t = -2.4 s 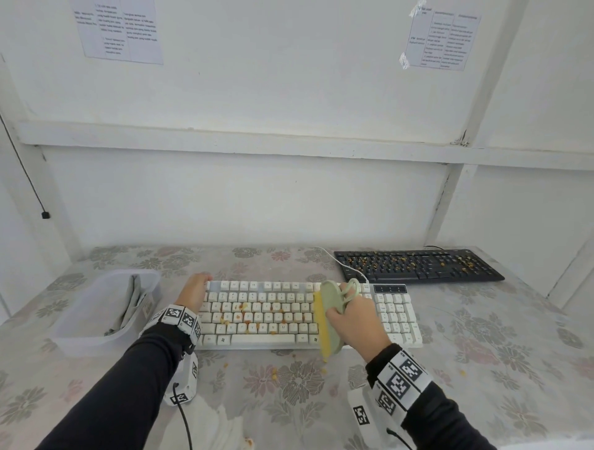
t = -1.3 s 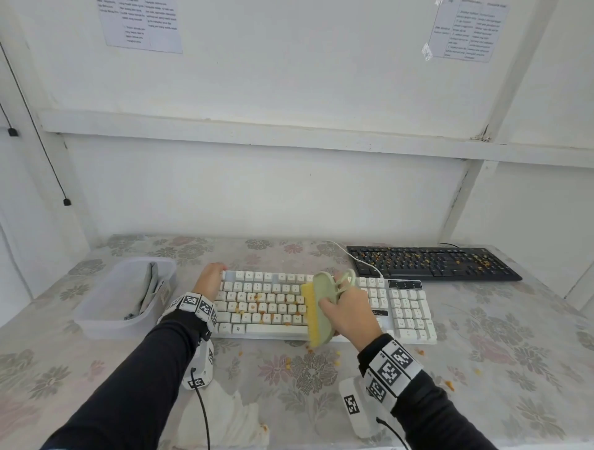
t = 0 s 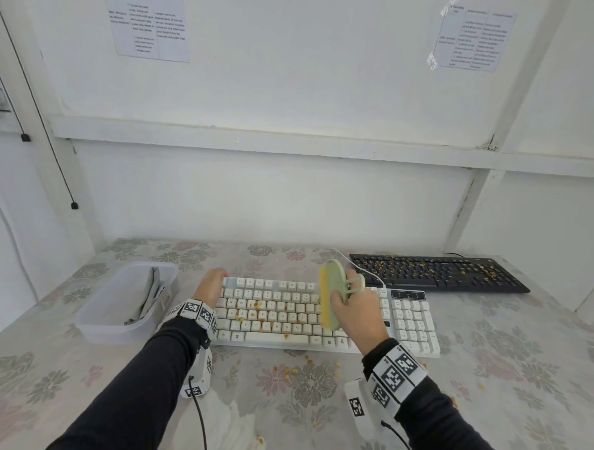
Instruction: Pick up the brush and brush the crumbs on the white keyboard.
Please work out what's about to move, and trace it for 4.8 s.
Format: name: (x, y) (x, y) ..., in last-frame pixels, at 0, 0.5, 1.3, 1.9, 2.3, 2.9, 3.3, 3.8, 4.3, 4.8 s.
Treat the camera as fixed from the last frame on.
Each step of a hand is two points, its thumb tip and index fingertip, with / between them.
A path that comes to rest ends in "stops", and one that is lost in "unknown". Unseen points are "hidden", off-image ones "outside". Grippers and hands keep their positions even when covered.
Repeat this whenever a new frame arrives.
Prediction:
green brush with yellow bristles: (332, 294) (327, 294) (311, 301) (329, 331) (345, 325) (340, 297) (360, 307) (378, 295) (374, 303) (327, 335)
right hand: (335, 290)/(333, 284) (331, 292)/(329, 278) (315, 298)/(312, 292) (332, 314)/(338, 324) (349, 307)/(350, 317) (344, 293)/(342, 290) (365, 299)/(364, 299) (385, 292)/(384, 289) (380, 298)/(378, 292) (333, 321)/(334, 328)

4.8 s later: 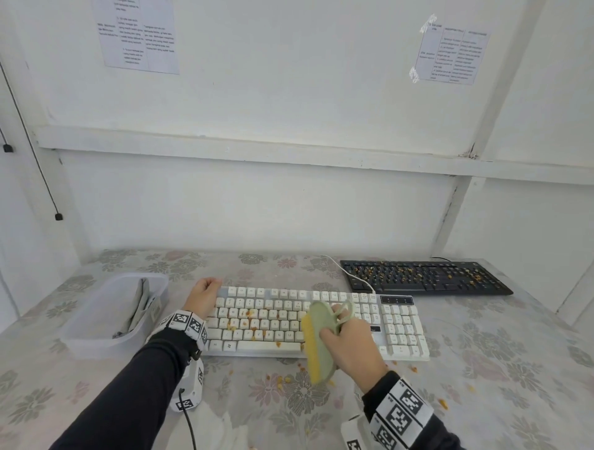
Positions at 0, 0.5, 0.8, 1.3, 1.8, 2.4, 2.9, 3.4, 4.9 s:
green brush with yellow bristles: (319, 341) (317, 321) (312, 323) (309, 326) (306, 326) (289, 327) (297, 323) (295, 326) (327, 316)
left hand: (219, 277)/(220, 282) (220, 277)/(219, 282) (219, 282)/(221, 283) (221, 289)/(217, 305) (213, 294)/(219, 301) (212, 285)/(219, 287) stops
right hand: (325, 328)/(326, 335) (321, 314)/(320, 318) (316, 316)/(316, 309) (312, 317)/(313, 310) (309, 318)/(307, 313) (293, 314)/(293, 318) (303, 310)/(303, 312) (300, 313)/(303, 323) (330, 310)/(331, 314)

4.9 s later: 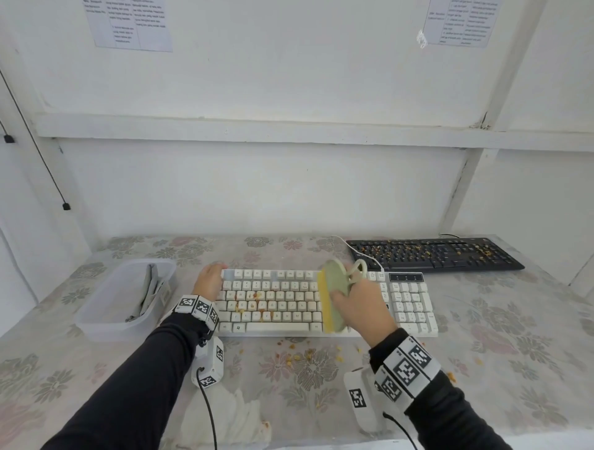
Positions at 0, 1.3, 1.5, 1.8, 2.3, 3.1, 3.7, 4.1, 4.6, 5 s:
green brush with yellow bristles: (333, 295) (343, 295) (346, 309) (319, 291) (319, 292) (350, 279) (370, 286) (392, 271) (393, 272) (396, 311)
right hand: (337, 289)/(337, 293) (349, 290)/(355, 304) (349, 296)/(354, 303) (319, 289)/(319, 264) (323, 293)/(320, 265) (353, 278)/(350, 267) (375, 283)/(377, 285) (395, 274)/(396, 251) (398, 273)/(397, 249) (399, 296)/(406, 300)

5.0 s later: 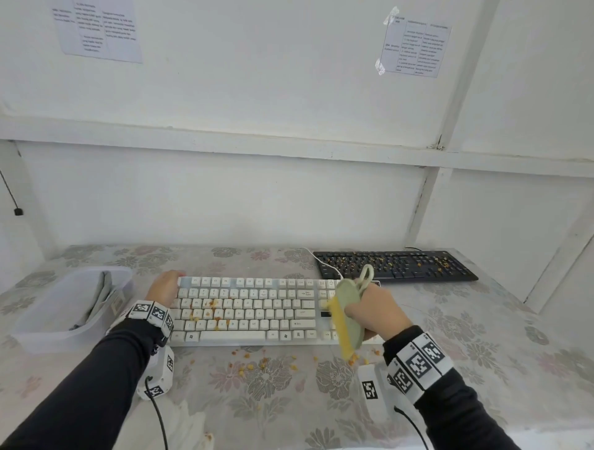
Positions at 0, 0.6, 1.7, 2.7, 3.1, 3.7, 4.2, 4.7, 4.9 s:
green brush with yellow bristles: (348, 317) (365, 283) (374, 284) (381, 283) (388, 288) (391, 281) (395, 294) (378, 291) (358, 305)
left hand: (176, 280)/(178, 279) (179, 278)/(180, 278) (181, 276)/(181, 279) (181, 277)/(182, 280) (182, 275)/(187, 281) (182, 275)/(190, 285) (179, 277)/(189, 287) (178, 276)/(184, 282) (177, 277)/(183, 281)
right hand: (352, 303)/(358, 306) (370, 283)/(373, 274) (380, 288)/(383, 281) (385, 285)/(388, 280) (393, 286)/(394, 290) (396, 283)/(401, 283) (400, 292)/(403, 287) (383, 292)/(384, 288) (363, 303)/(366, 312)

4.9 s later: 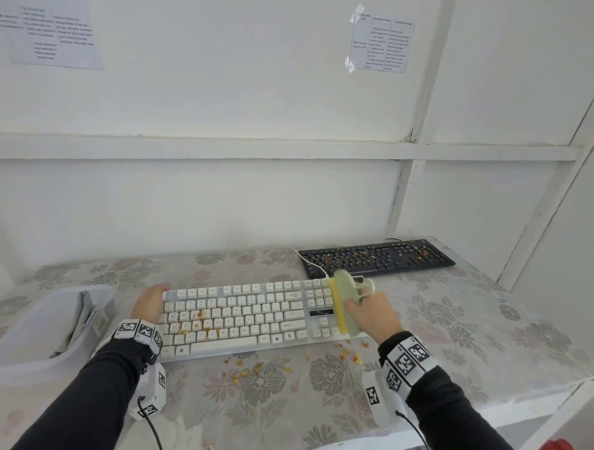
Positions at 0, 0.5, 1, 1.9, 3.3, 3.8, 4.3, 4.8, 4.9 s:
green brush with yellow bristles: (344, 302) (291, 284) (251, 286) (207, 323) (223, 304) (226, 301) (225, 291) (194, 294) (185, 304)
right hand: (349, 299)/(353, 308) (293, 283)/(293, 279) (252, 284)/(251, 284) (213, 310)/(214, 321) (229, 298)/(230, 308) (231, 293)/(233, 304) (227, 289)/(227, 296) (193, 293)/(192, 285) (183, 303)/(179, 298)

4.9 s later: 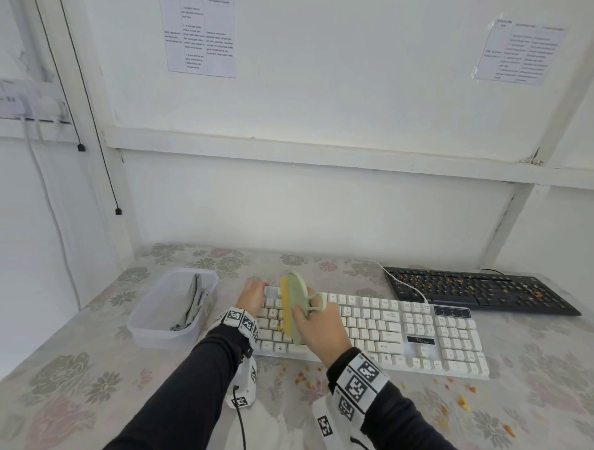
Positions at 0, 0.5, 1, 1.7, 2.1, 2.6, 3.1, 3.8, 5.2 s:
green brush with yellow bristles: (295, 306) (285, 310) (281, 327) (273, 323) (275, 342) (288, 318) (297, 306) (290, 334) (300, 337)
right hand: (294, 305)/(289, 299) (284, 306)/(280, 315) (284, 320)/(286, 337) (276, 300)/(279, 323) (281, 320)/(283, 336) (291, 309)/(289, 320) (297, 303)/(292, 306) (294, 319)/(299, 335) (307, 326)/(314, 337)

